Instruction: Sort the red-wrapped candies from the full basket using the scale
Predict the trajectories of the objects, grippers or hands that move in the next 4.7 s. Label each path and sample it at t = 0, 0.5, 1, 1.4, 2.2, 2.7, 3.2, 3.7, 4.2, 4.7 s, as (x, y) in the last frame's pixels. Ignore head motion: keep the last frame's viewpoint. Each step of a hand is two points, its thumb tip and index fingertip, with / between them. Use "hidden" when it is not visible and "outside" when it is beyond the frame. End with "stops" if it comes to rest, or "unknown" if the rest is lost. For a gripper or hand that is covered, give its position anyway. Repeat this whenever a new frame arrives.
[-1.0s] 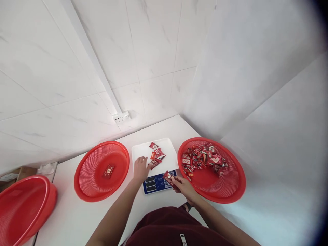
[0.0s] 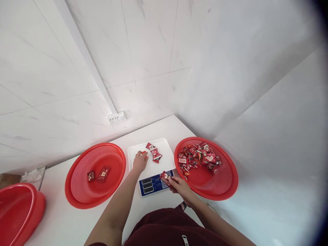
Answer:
dark red candy with white emblem: (165, 177) (176, 165) (186, 172) (181, 169) (170, 169) (172, 173) (158, 179) (148, 166) stops
small orange-red candy: (144, 154) (117, 158) (96, 161) stops
bunch of red and white candies: (154, 152) (154, 152) (155, 151) (150, 154) (104, 169) (110, 179) stops
left hand: (146, 157)/(147, 154) (122, 162)/(122, 158) (161, 161)/(158, 147) (151, 160)/(153, 156) (101, 168)/(98, 166) (101, 170)/(96, 170) (160, 177)/(160, 179) (156, 174)/(155, 171) (184, 183)/(181, 183) (193, 176)/(189, 181)
right hand: (168, 178)/(167, 183) (178, 167)/(178, 170) (190, 172)/(189, 175) (184, 170)/(183, 173) (172, 172)/(172, 174) (174, 177)/(174, 179) (169, 184)/(170, 186) (202, 158)/(208, 151) (200, 171)/(199, 166) (204, 156)/(206, 151)

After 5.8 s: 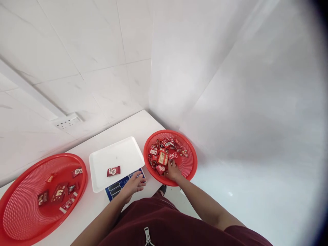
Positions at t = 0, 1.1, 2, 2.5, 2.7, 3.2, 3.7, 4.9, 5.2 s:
orange-red candy with gold edges: hidden (127, 184) (96, 166) stops
pink-red candy with white spots: hidden hidden hidden hidden hidden hidden hidden (171, 156) (138, 166)
left hand: (143, 173)/(142, 172) (123, 180)/(126, 184) (107, 174)/(107, 175) (123, 198)/(127, 191) (123, 199)/(128, 188) (133, 194)/(139, 190) (138, 175)/(140, 173) (121, 176)/(122, 175) (121, 181)/(123, 181)
right hand: (164, 175)/(167, 161) (127, 188)/(128, 178) (126, 187)/(127, 183) (118, 196)/(121, 185) (119, 198)/(122, 186) (128, 208)/(129, 184) (139, 185)/(138, 173) (166, 158)/(165, 157) (134, 168)/(135, 165)

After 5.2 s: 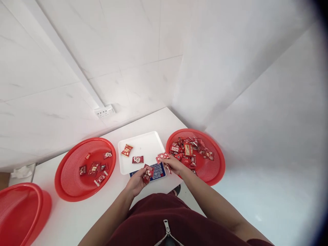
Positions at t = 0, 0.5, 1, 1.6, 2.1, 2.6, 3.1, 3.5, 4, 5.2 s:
orange-red candy with gold edges: (127, 150) (127, 150) (127, 150) (127, 150) (128, 148) (134, 148) (136, 146) stops
pink-red candy with white spots: (162, 157) (151, 149) stops
dark maroon candy: (167, 166) (157, 166) (144, 154) stops
dark red candy with white picture: (148, 174) (141, 177) (144, 182) (142, 164) (142, 145) (145, 144) stops
red candy with white print: hidden hidden (149, 176) (162, 169) (164, 168) (169, 170) (176, 165) hidden hidden hidden
large red packet with gold panel: (188, 150) (188, 150) (188, 150) (188, 150) (188, 150) (188, 150) (188, 150) (188, 149) hidden (186, 164)
left hand: (146, 168)/(148, 168) (139, 175)/(140, 174) (146, 174)/(147, 176) (143, 164)/(140, 157) (138, 154)/(131, 145) (149, 153)/(148, 145) (150, 155)/(151, 149) (146, 172)/(146, 163) (177, 180)/(182, 168) (181, 176)/(182, 171)
right hand: (160, 158)/(160, 156) (157, 160)/(157, 160) (146, 179)/(146, 177) (161, 172)/(161, 171) (163, 172)/(162, 168) (168, 172)/(167, 170) (175, 167)/(174, 164) (187, 157)/(187, 148) (186, 162)/(184, 153) (190, 150)/(191, 149)

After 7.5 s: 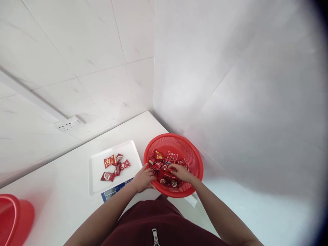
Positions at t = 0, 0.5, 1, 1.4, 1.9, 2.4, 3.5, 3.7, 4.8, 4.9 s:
dark red candy with white emblem: (108, 176) (108, 176) (108, 176) (109, 178) (92, 184) (64, 195) stops
orange-red candy with gold edges: (109, 161) (109, 161) (109, 161) (109, 161) (109, 161) (111, 161) (38, 234) stops
pink-red candy with white spots: (125, 165) (125, 165) (125, 165) (125, 165) (125, 165) (125, 165) (125, 165) (117, 165) (64, 200) (64, 200)
dark maroon candy: (117, 169) (117, 169) (117, 169) (117, 169) (117, 169) (117, 169) (118, 164) (109, 168) (37, 200) (37, 200)
small orange-red candy: hidden (178, 165) (166, 165) (165, 168) (163, 169) (161, 171) (165, 171) (164, 172) (137, 169) (127, 164)
small red candy with white label: hidden hidden hidden hidden hidden hidden hidden hidden (140, 171) (134, 166)
left hand: (157, 190)/(156, 181) (82, 181)/(72, 175) unknown
right hand: (171, 171)/(167, 169) (177, 159)/(176, 162) (158, 170)/(159, 168) (157, 174)/(158, 170) (155, 176)/(156, 172) (151, 179)/(154, 175) (157, 178)/(158, 175) (156, 178)/(158, 175) (130, 168)/(133, 161) (124, 168)/(129, 158)

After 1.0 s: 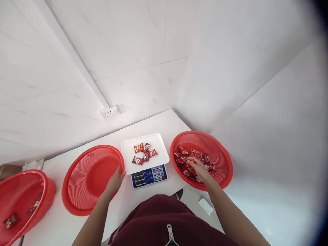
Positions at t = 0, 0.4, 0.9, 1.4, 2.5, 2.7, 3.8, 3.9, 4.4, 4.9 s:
dark red candy with white emblem: (137, 161) (139, 161) (127, 162) (107, 165) stops
orange-red candy with gold edges: (139, 148) (139, 148) (139, 148) (139, 148) (85, 193) stops
pink-red candy with white spots: (152, 153) (152, 153) (152, 153) (152, 153) (152, 153) (146, 152) (100, 173) stops
dark maroon candy: (146, 156) (146, 156) (146, 156) (146, 156) (145, 152) (137, 154) (82, 169) stops
dark red candy with white picture: (147, 146) (147, 146) (147, 146) (147, 146) (147, 146) (144, 148) hidden hidden (102, 185) (102, 185)
small orange-red candy: (191, 160) (190, 162) (188, 163) (186, 164) (190, 165) (189, 165) (163, 158) (154, 152) (140, 145) (140, 145)
small red candy with white label: hidden hidden hidden hidden hidden hidden (165, 161) (159, 156) (153, 155) (153, 155)
right hand: (187, 161)/(187, 160) (185, 164)/(185, 162) (183, 166)/(183, 163) (180, 167)/(181, 165) (185, 168)/(186, 166) (185, 167)/(186, 166) (164, 153)/(164, 148) (160, 151)/(161, 145) (190, 171)/(194, 160) (194, 166)/(195, 164)

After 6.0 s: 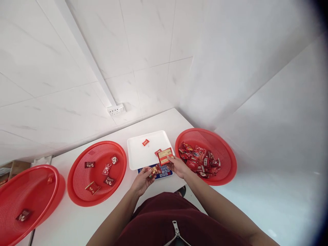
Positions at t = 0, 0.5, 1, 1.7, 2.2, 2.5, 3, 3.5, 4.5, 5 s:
large red packet with gold panel: (165, 156) (149, 152) stops
shiny red and gold candy: (154, 170) (163, 171) hidden hidden hidden hidden hidden hidden hidden hidden
small dark red candy with white label: hidden hidden hidden hidden (205, 159) (199, 158) (158, 144) stops
tiny red candy: hidden hidden hidden hidden hidden hidden hidden (166, 168) (150, 155) (147, 156)
left hand: (153, 169)/(150, 170) (159, 169)/(158, 168) (162, 169)/(162, 171) (164, 168)/(161, 170) (162, 171)/(161, 172) (163, 173)/(162, 174) (159, 174)/(158, 176) (163, 172)/(162, 174) (153, 163)/(152, 162) (151, 167)/(151, 158)
right hand: (165, 156)/(165, 157) (167, 170)/(165, 168) unknown

